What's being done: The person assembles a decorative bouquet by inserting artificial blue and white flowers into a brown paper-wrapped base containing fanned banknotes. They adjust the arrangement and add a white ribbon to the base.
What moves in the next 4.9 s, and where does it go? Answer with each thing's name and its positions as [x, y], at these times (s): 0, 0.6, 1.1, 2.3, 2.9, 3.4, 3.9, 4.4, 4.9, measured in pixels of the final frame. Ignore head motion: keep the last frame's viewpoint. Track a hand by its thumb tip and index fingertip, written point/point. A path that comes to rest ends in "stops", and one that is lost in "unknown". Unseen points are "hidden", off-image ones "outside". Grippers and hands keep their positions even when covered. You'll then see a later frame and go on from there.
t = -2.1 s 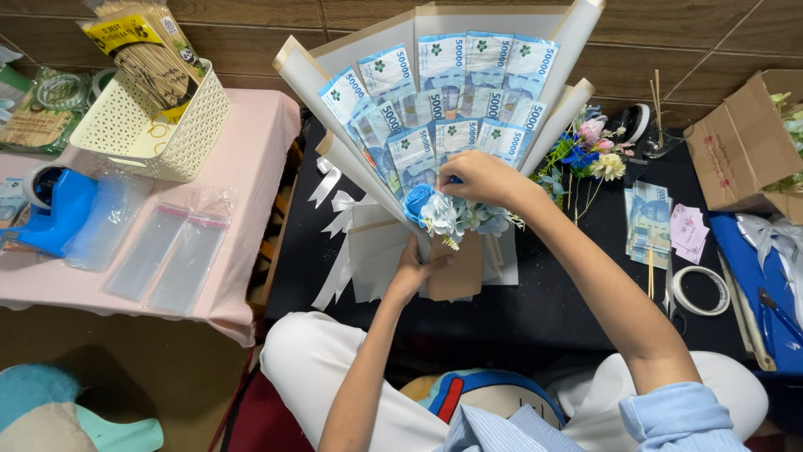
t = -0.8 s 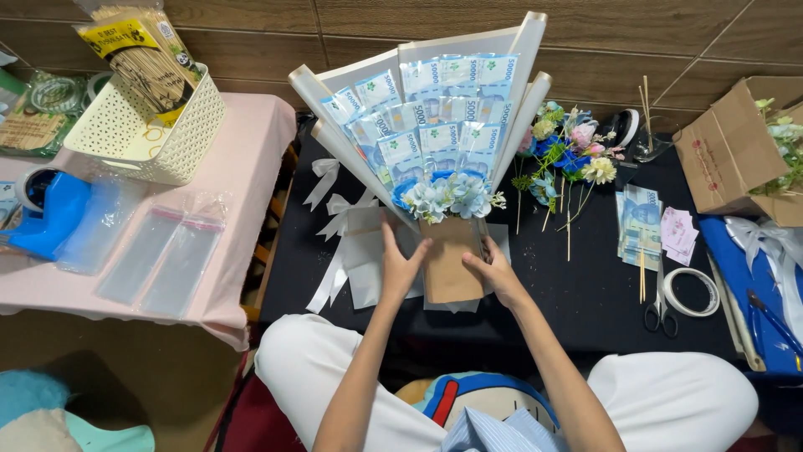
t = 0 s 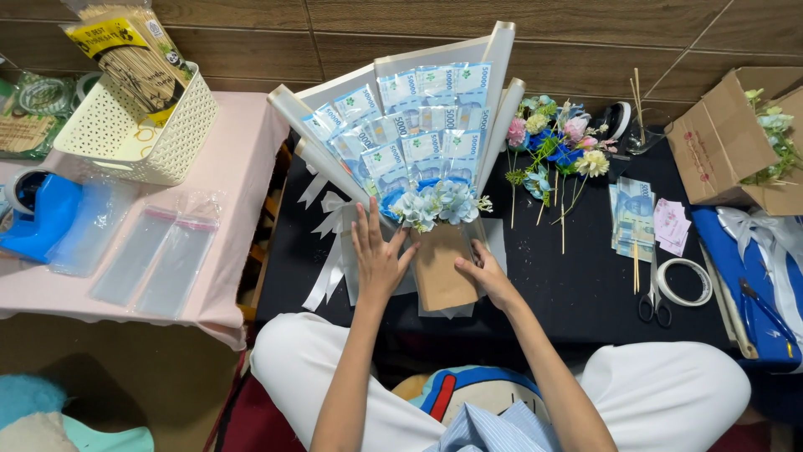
left hand: [423, 243]/[408, 232] [406, 234]/[406, 219] [390, 225]/[399, 208] [399, 227]/[407, 188] [405, 219]/[408, 178] [408, 201]/[406, 182] [409, 201]/[407, 191] [409, 206]/[412, 201] [409, 209]/[413, 204]
right hand: [448, 258]/[469, 241] [447, 274]/[457, 252] stops

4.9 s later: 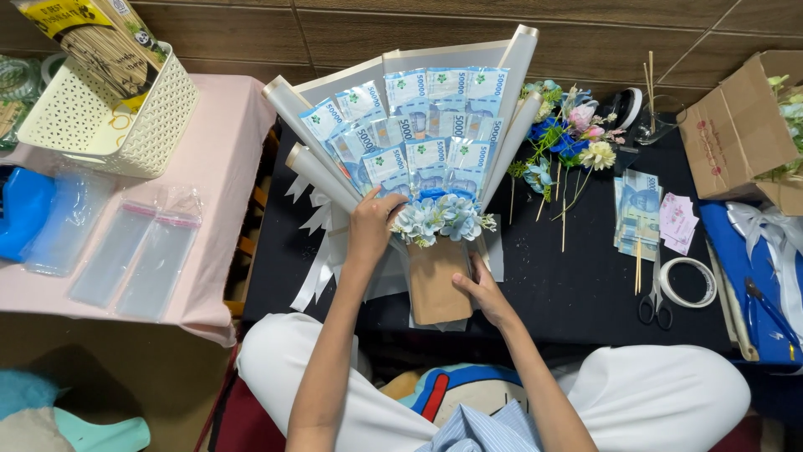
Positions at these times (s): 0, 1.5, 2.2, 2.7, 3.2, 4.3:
banknote bouquet with blue flowers: [424, 167] [423, 167] [424, 168] [451, 139] [445, 140] [435, 150]
left hand: [402, 207]/[406, 203] [388, 228]/[397, 207] [392, 230]/[396, 208] [442, 247]/[399, 225] [457, 263]/[433, 240] [452, 264]/[433, 249]
right hand: [446, 275]/[457, 249] [447, 276]/[456, 249] [449, 275]/[457, 250] [451, 256]/[474, 223] [449, 272]/[476, 242] [460, 262]/[479, 249]

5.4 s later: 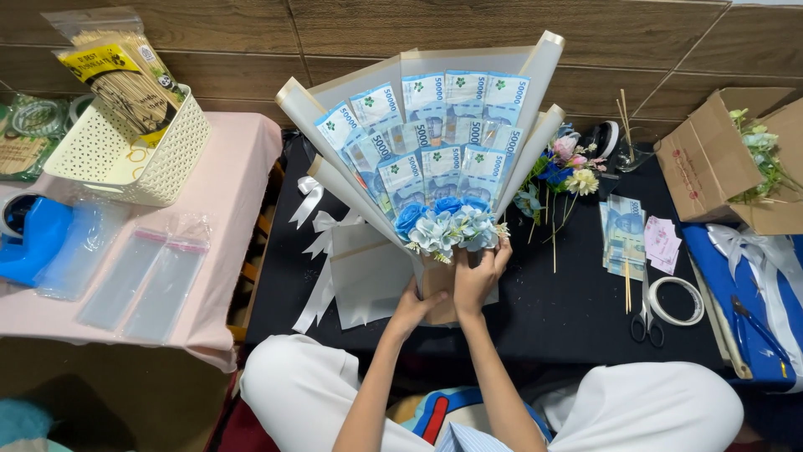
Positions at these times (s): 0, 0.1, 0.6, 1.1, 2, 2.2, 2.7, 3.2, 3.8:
right hand: [457, 241]/[480, 236] [457, 241]/[480, 235] [452, 245]/[470, 239] [455, 245]/[478, 235] [455, 244]/[477, 234] [459, 255]/[476, 248] [495, 248]/[507, 226] [484, 251]/[460, 227] [457, 250]/[447, 240]

